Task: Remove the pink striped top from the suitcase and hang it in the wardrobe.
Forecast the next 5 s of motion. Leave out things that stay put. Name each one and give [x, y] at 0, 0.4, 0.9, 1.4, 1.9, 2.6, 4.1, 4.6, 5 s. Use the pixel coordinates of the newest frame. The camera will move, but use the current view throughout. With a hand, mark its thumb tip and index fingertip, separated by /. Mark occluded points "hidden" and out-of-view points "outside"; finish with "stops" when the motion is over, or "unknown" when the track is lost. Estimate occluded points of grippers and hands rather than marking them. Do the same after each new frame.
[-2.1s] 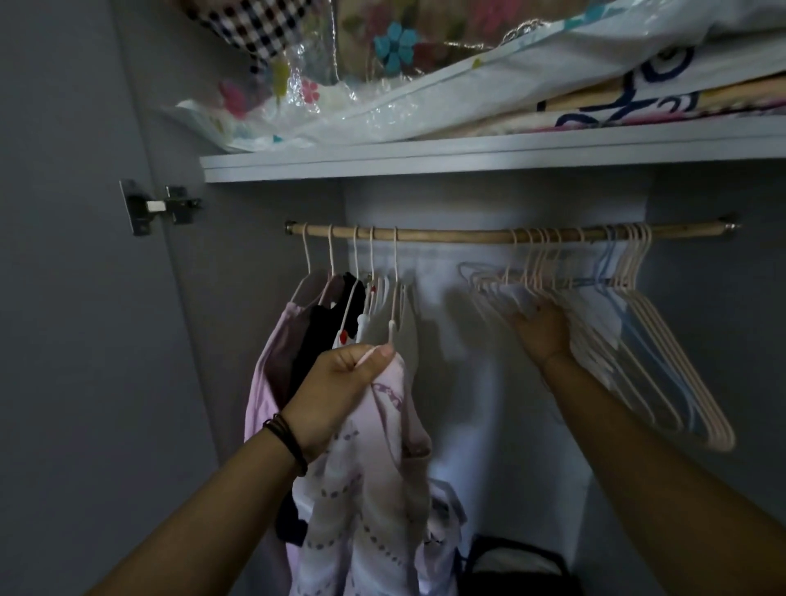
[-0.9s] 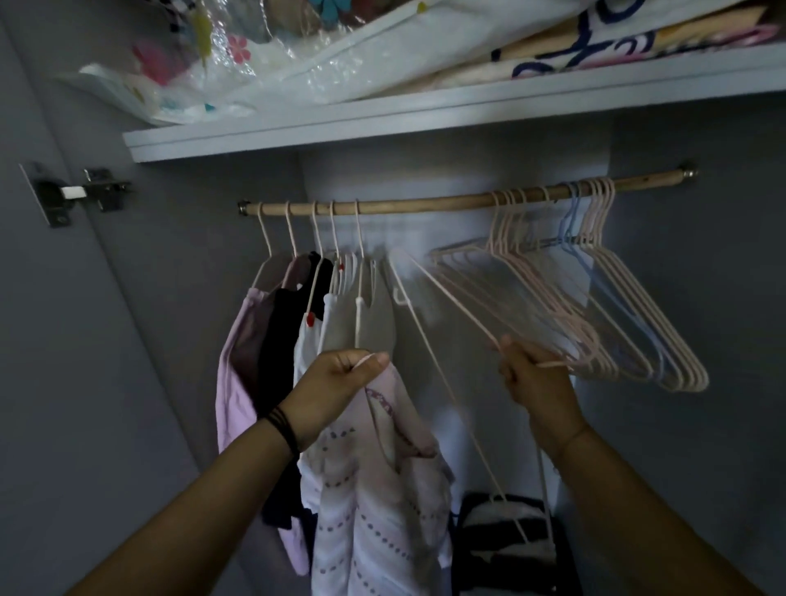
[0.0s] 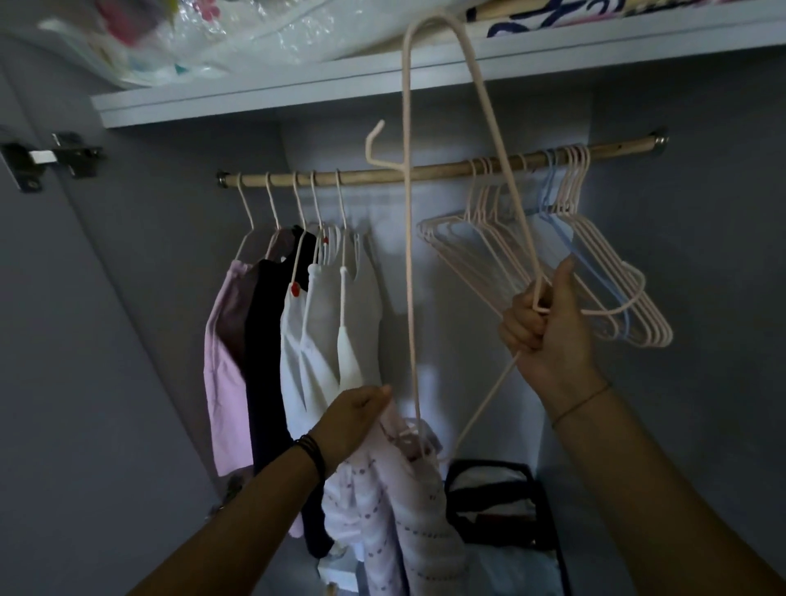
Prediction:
pink striped top: [399, 516] [365, 511] [393, 500] [406, 478] [432, 474] [427, 493] [391, 471] [398, 487] [404, 485]
pale pink hanger: [473, 301] [461, 316] [441, 324] [450, 390] [472, 397] [454, 371] [403, 350] [409, 362] [398, 360]
left hand: [391, 385]/[384, 411] [380, 387]/[359, 414] [381, 364]/[382, 395] [338, 343]/[350, 370] [296, 335]/[305, 371] [385, 370]/[371, 406] [316, 358]/[302, 384] [330, 373]/[323, 393] [310, 379]/[320, 388]
right hand: [570, 260]/[536, 303] [548, 284]/[517, 330] [525, 288]/[499, 340] [493, 353]/[507, 388] [489, 378]/[515, 403] [418, 344]/[442, 359] [461, 362]/[464, 375] [450, 364]/[478, 385] [483, 357]/[484, 372]

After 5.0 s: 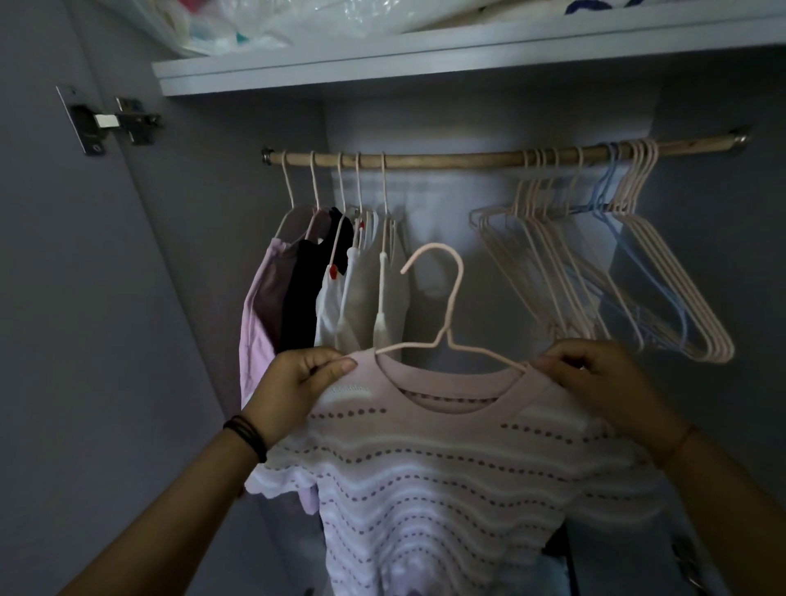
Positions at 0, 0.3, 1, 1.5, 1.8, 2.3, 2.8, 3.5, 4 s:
pink striped top: [442, 479] [453, 481] [584, 547] [516, 465] [489, 388] [461, 313] [438, 326] [412, 355] [354, 438]
pale pink hanger: [442, 353] [456, 363] [552, 413] [497, 318] [471, 264] [446, 197] [404, 213] [402, 232] hidden
left hand: [352, 363]/[360, 373] [366, 373]/[361, 390] [541, 424]/[553, 441] [532, 344]/[525, 370] [501, 285]/[494, 304] [467, 228]/[475, 223] [420, 247]/[424, 239] [368, 302]/[374, 296] outside
right hand: [532, 357]/[531, 373] [550, 382]/[568, 403] [659, 445]/[643, 491] [530, 384]/[525, 405] [522, 367]/[528, 395] [470, 255]/[465, 280] [427, 270]/[422, 288] [398, 313]/[400, 305] [139, 583]/[161, 539]

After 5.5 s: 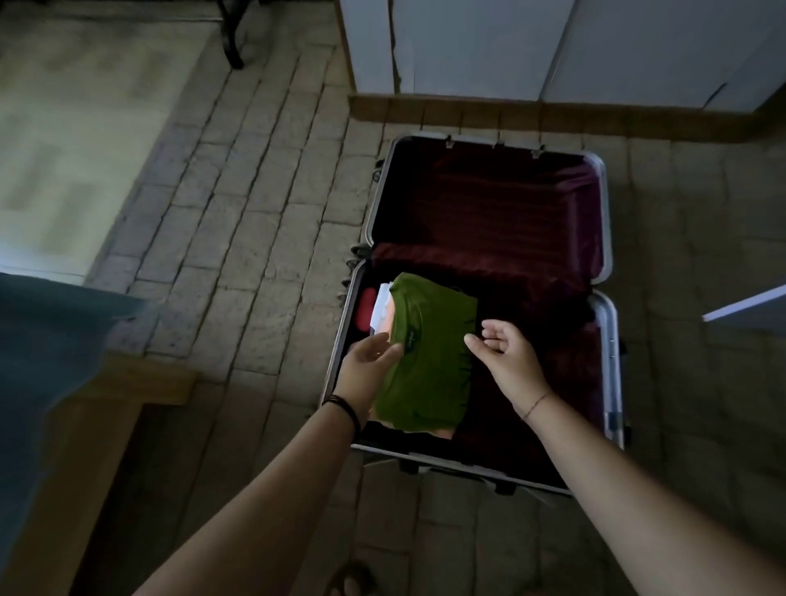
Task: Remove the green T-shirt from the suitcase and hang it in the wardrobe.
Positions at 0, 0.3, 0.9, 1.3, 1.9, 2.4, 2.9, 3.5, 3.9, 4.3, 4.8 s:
green T-shirt: [427, 354] [427, 356] [435, 353] [487, 313] hidden hidden hidden hidden hidden hidden hidden
left hand: [400, 343]/[389, 333] [406, 343]/[393, 329] [428, 333]/[422, 324] [472, 259]/[470, 263] unknown
right hand: [466, 336]/[480, 320] [449, 353]/[462, 343] [450, 320]/[442, 315] [558, 230]/[517, 241] unknown

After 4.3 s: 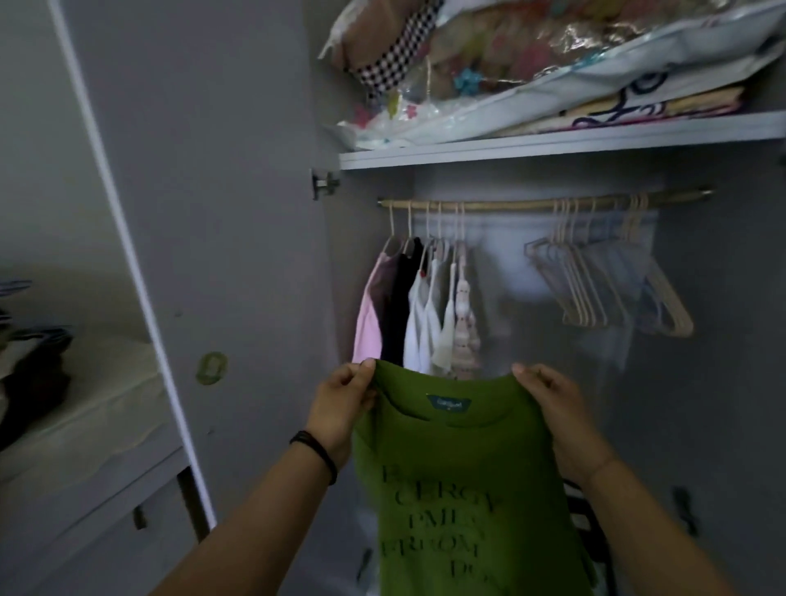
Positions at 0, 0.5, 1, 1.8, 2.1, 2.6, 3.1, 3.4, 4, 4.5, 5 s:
green T-shirt: [461, 492] [484, 361] [478, 334] [464, 332] [459, 360] [468, 393] [476, 381] [490, 390] [479, 413] [497, 437] [468, 423]
pale pink hanger: hidden [550, 249] [554, 253] [535, 287] [540, 313] [554, 262] [510, 324] [524, 356] [523, 376] [506, 369] [476, 356]
left hand: [374, 362]/[375, 382] [469, 283]/[478, 295] [477, 261]/[481, 272] [470, 262]/[471, 274] [466, 276]/[464, 289] [473, 309]/[474, 320] [469, 299]/[476, 306] [421, 298]/[429, 304] [415, 329]/[418, 342] [456, 377]/[457, 389] [414, 376]/[419, 375]
right hand: [510, 366]/[510, 391] [551, 282]/[548, 284] [562, 269]/[563, 264] [549, 280]/[552, 293] [576, 300]/[555, 305] [596, 270]/[573, 266] [544, 322]/[529, 337] [549, 364]/[536, 375] [545, 381]/[537, 401] [495, 365]/[493, 383] [558, 380]/[556, 387]

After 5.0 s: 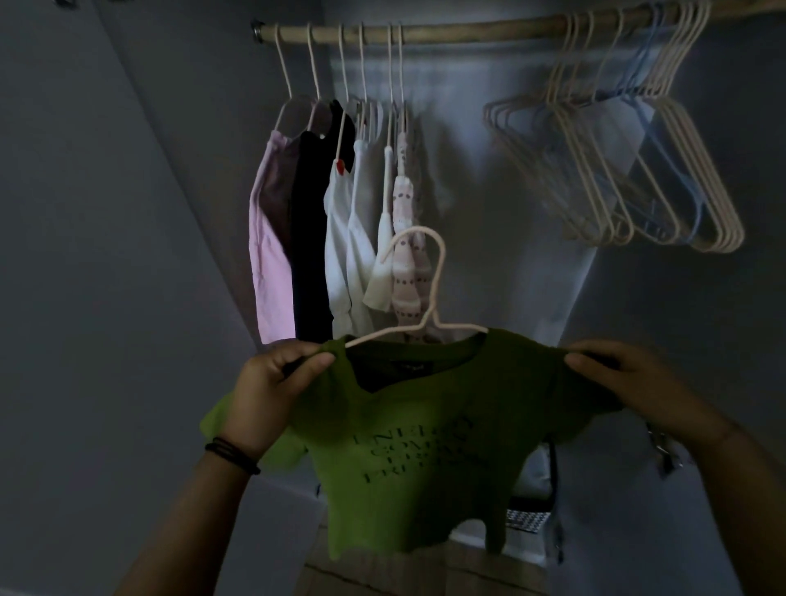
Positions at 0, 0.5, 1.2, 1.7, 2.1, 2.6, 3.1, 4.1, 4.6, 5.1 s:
green T-shirt: [418, 436] [418, 419] [425, 450] [528, 489] [591, 511] [544, 344] [477, 229] [453, 265] [434, 268] hidden
pale pink hanger: [427, 334] [392, 320] [430, 337] [522, 385] [578, 381] [532, 150] [476, 46] [443, 86] [410, 122] hidden
left hand: [328, 359]/[336, 359] [294, 361]/[304, 349] [315, 370]/[318, 357] [407, 374]/[401, 368] [579, 395]/[599, 413] [567, 223]/[566, 240] [491, 99]/[500, 103] [429, 165]/[427, 164] [274, 411]/[278, 386] outside
right hand: [559, 357]/[551, 362] [623, 353]/[607, 340] [546, 349]/[524, 348] [662, 445]/[667, 463] [656, 471]/[656, 501] [580, 301]/[563, 310] [509, 132]/[496, 176] [442, 178]/[453, 169] [295, 331]/[307, 304] outside

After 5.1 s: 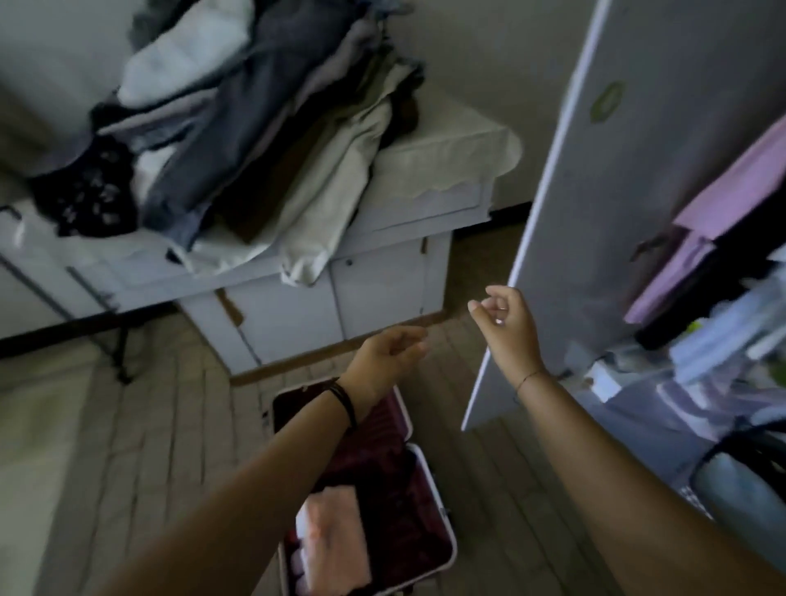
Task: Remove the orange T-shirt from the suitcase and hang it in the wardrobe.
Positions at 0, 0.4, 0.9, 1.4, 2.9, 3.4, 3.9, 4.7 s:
orange T-shirt: [334, 538] [334, 538] [334, 538] [335, 543] [276, 481] [289, 431] [339, 412] [467, 376]
left hand: [427, 346]/[428, 335] [315, 448]/[316, 437] [309, 538]/[305, 536] [318, 528]/[317, 535] [267, 427]/[266, 426] [251, 309]/[274, 308] [314, 334]/[308, 359] [506, 280]/[462, 291]
right hand: [471, 304]/[483, 293] [351, 398]/[360, 383] [342, 506]/[351, 491] [343, 514]/[357, 506] [265, 373]/[275, 361] [277, 238]/[286, 258] [365, 223]/[367, 235] [670, 270]/[669, 303]

